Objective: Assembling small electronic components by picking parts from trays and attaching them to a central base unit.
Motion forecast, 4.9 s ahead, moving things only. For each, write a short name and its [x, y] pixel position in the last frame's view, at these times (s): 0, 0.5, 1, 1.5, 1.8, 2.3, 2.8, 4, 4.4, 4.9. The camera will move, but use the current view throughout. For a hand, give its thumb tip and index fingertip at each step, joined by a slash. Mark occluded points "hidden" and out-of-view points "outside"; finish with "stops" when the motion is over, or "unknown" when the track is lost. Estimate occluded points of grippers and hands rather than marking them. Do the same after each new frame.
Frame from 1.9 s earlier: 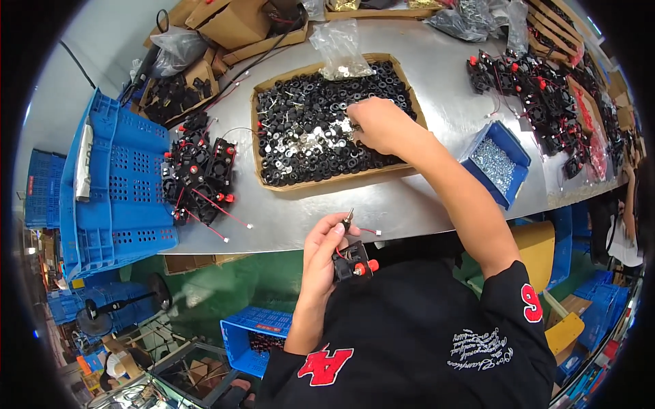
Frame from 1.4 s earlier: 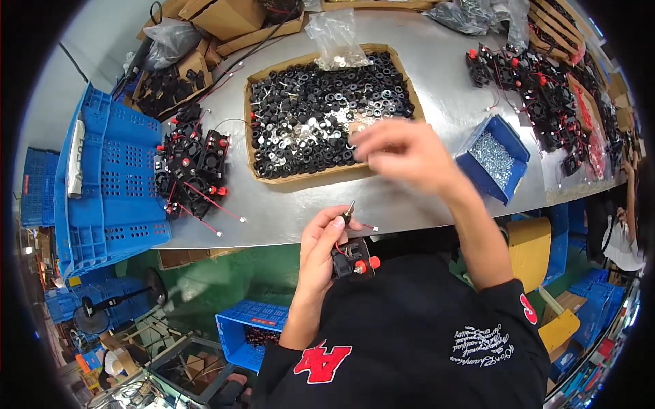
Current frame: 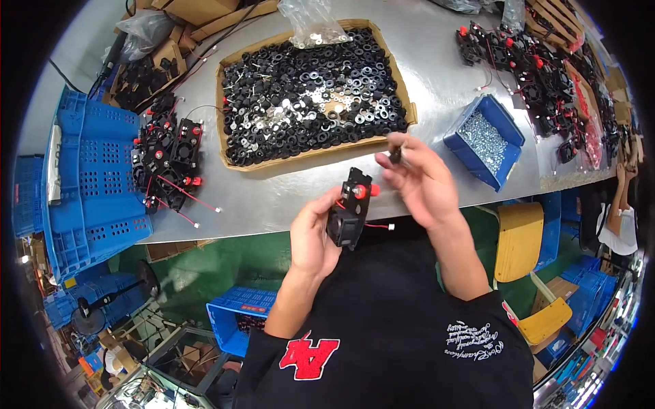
black fan panel with red terminal and wire: [350, 210] [363, 209] [366, 207] [357, 209] [320, 214] [323, 208] [332, 196] [356, 200] [334, 206] [321, 213]
black terminal knob with metal stud: [395, 153] [385, 179] [374, 205] hidden hidden hidden [342, 194] [364, 200] [341, 202] [328, 209]
left hand: [329, 195]/[361, 185] [359, 213]/[367, 188] [366, 216]/[366, 190] [357, 219]/[357, 190] [313, 224]/[322, 190] [315, 216]/[325, 188] [340, 204]/[328, 183] [359, 207]/[349, 182] [341, 209]/[333, 190] [326, 216]/[319, 197]
right hand: [410, 152]/[393, 138] [385, 206]/[379, 190] [394, 205]/[386, 194] [392, 204]/[388, 174] [367, 103]/[365, 94] [368, 88]/[374, 84] [367, 189]/[359, 176] [404, 203]/[402, 182] [349, 124]/[348, 119] [324, 98]/[323, 93]

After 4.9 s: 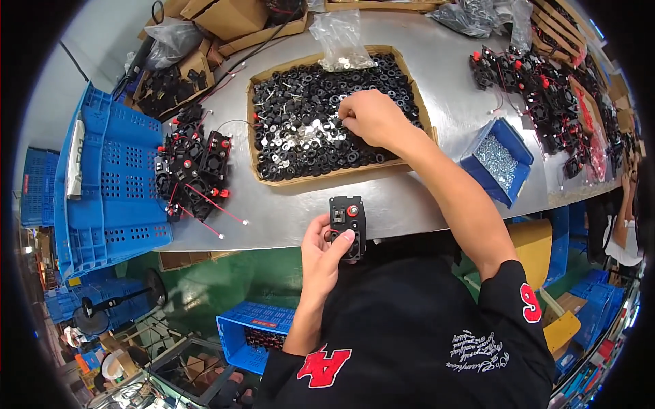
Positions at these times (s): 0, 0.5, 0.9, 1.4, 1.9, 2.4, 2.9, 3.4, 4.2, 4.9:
black fan panel with red terminal and wire: [347, 228] [349, 221] [361, 217] [368, 217] [369, 215] [374, 219] [387, 220] [393, 219] [399, 217] [400, 217]
small silver nut: hidden hidden hidden hidden hidden [504, 150] [400, 223] [409, 223] [411, 215] [411, 212]
left hand: [353, 231]/[345, 213] [350, 223]/[346, 207] [368, 224]/[354, 201] [375, 225]/[362, 202] [377, 223]/[366, 205] [381, 226]/[370, 204] [396, 231]/[377, 204] [404, 234]/[379, 202] [405, 226]/[388, 199] [408, 237]/[388, 201]
right hand: [350, 120]/[350, 115] [373, 113]/[372, 107] [379, 217]/[376, 209] [403, 206]/[402, 203] [499, 160]/[499, 152] [509, 151]/[510, 149] [413, 226]/[408, 218] [416, 225]/[411, 218] [419, 218]/[418, 207] [420, 216]/[421, 210]

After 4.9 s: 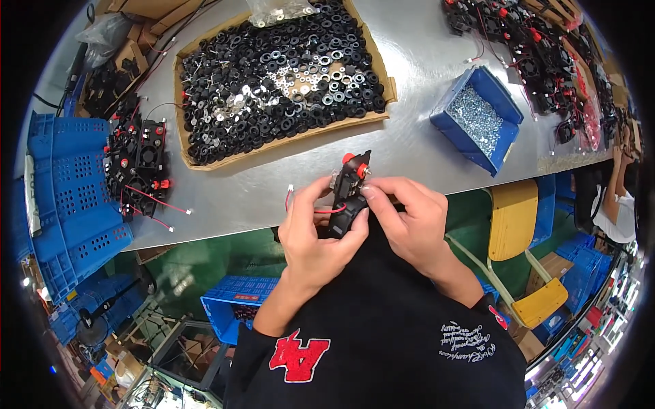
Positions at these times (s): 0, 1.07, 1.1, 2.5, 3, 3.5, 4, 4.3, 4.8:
black fan panel with red terminal and wire: [349, 193] [351, 191] [351, 191] [347, 176] [343, 178] [311, 162] [320, 173] stops
small black plastic washer: hidden hidden hidden hidden hidden [371, 156] [363, 164] [341, 175] [333, 173]
left hand: [362, 215]/[332, 176] [363, 209]/[331, 173] [363, 208]/[331, 173] [356, 183]/[333, 154] [351, 188]/[328, 156] [317, 175]/[299, 151] [322, 180]/[310, 162] [336, 189]/[320, 165] [324, 183]/[320, 166]
right hand: [373, 192]/[374, 184] [379, 189]/[374, 177] [379, 188]/[374, 177] [362, 165]/[360, 154] [357, 170]/[348, 154] [367, 162]/[351, 150] [372, 163]/[358, 157] [351, 179]/[349, 174] [395, 168]/[381, 163]

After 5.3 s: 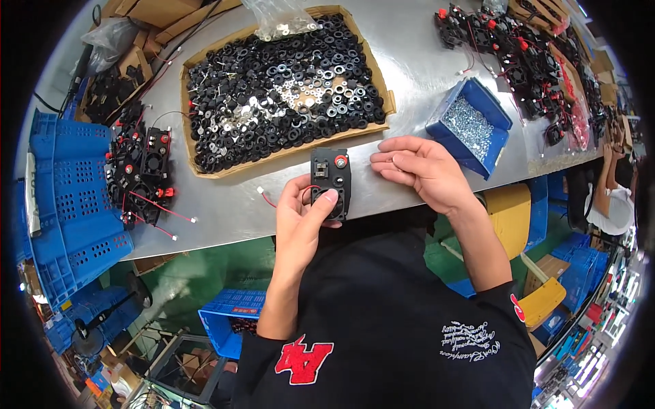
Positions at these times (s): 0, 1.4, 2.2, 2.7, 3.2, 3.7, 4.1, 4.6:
black fan panel with red terminal and wire: [331, 183] [335, 185] [330, 183] [331, 183] [332, 183] [339, 182] [344, 184] [347, 184]
small silver nut: hidden hidden [384, 208] [374, 201] [364, 193] [353, 179] [360, 179] [362, 176]
left hand: [334, 191]/[325, 176] [342, 193]/[326, 177] [335, 191]/[322, 175] [335, 190]/[324, 172] [342, 194]/[322, 175] [352, 195]/[325, 173] [360, 197]/[325, 174] [360, 193]/[328, 170]
right hand: [397, 153]/[383, 147] [383, 182]/[380, 179] [391, 215]/[392, 203] [393, 212]/[395, 204] [378, 200]/[371, 193] [363, 179]/[358, 171] [369, 178]/[365, 169] [372, 180]/[370, 166]

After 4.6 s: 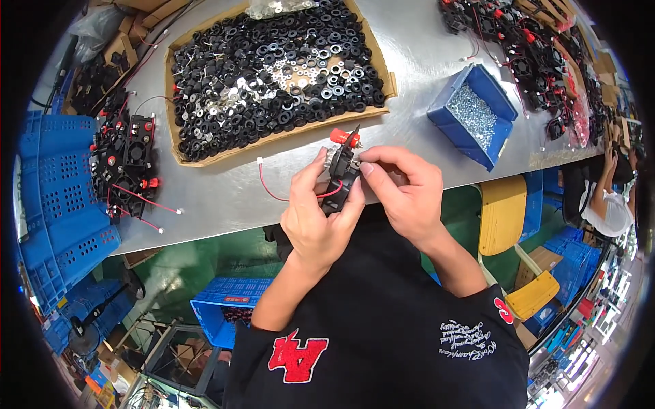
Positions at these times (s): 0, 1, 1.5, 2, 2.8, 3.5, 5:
black fan panel with red terminal and wire: [342, 172] [340, 169] [337, 172] [308, 173] [197, 188] hidden hidden
left hand: [356, 182]/[322, 157] [355, 177]/[320, 156] [351, 179]/[319, 158] [284, 179]/[313, 161] [181, 196]/[195, 181] [160, 190]/[138, 190] [276, 197]/[263, 186]
right hand: [369, 169]/[367, 154] [377, 170]/[367, 156] [374, 171]/[364, 158] [391, 168]/[388, 160] [403, 164]/[401, 156] [504, 140]/[510, 134] [602, 76]/[594, 66]

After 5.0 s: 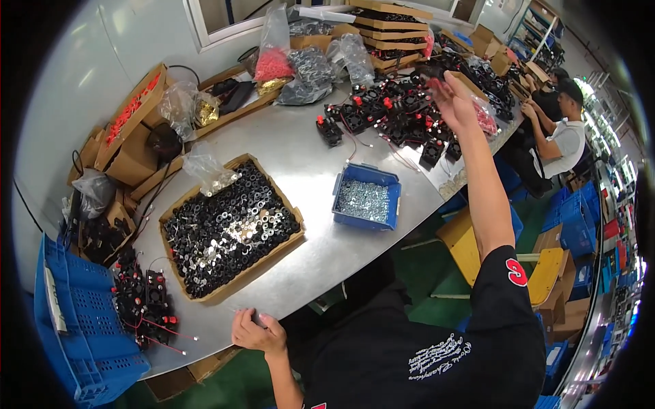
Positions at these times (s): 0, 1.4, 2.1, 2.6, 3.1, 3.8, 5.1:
black fan panel with red terminal and wire: [434, 78] [293, 283] [256, 306] [270, 321] [267, 332] [285, 314] [298, 325]
black terminal knob with metal stud: hidden hidden hidden [198, 227] [231, 238] [310, 298] hidden
left hand: [263, 314]/[252, 309] [298, 297]/[277, 291] [254, 305]/[251, 295] [267, 323]/[269, 303] [248, 318]/[261, 304] [284, 315]/[286, 295] [277, 300]/[287, 290]
right hand: [449, 75]/[440, 73] [316, 301]/[307, 270] [284, 309]/[277, 299] [206, 233]/[205, 225] [238, 243]/[230, 237] [316, 297]/[308, 291] [287, 291]/[285, 284]

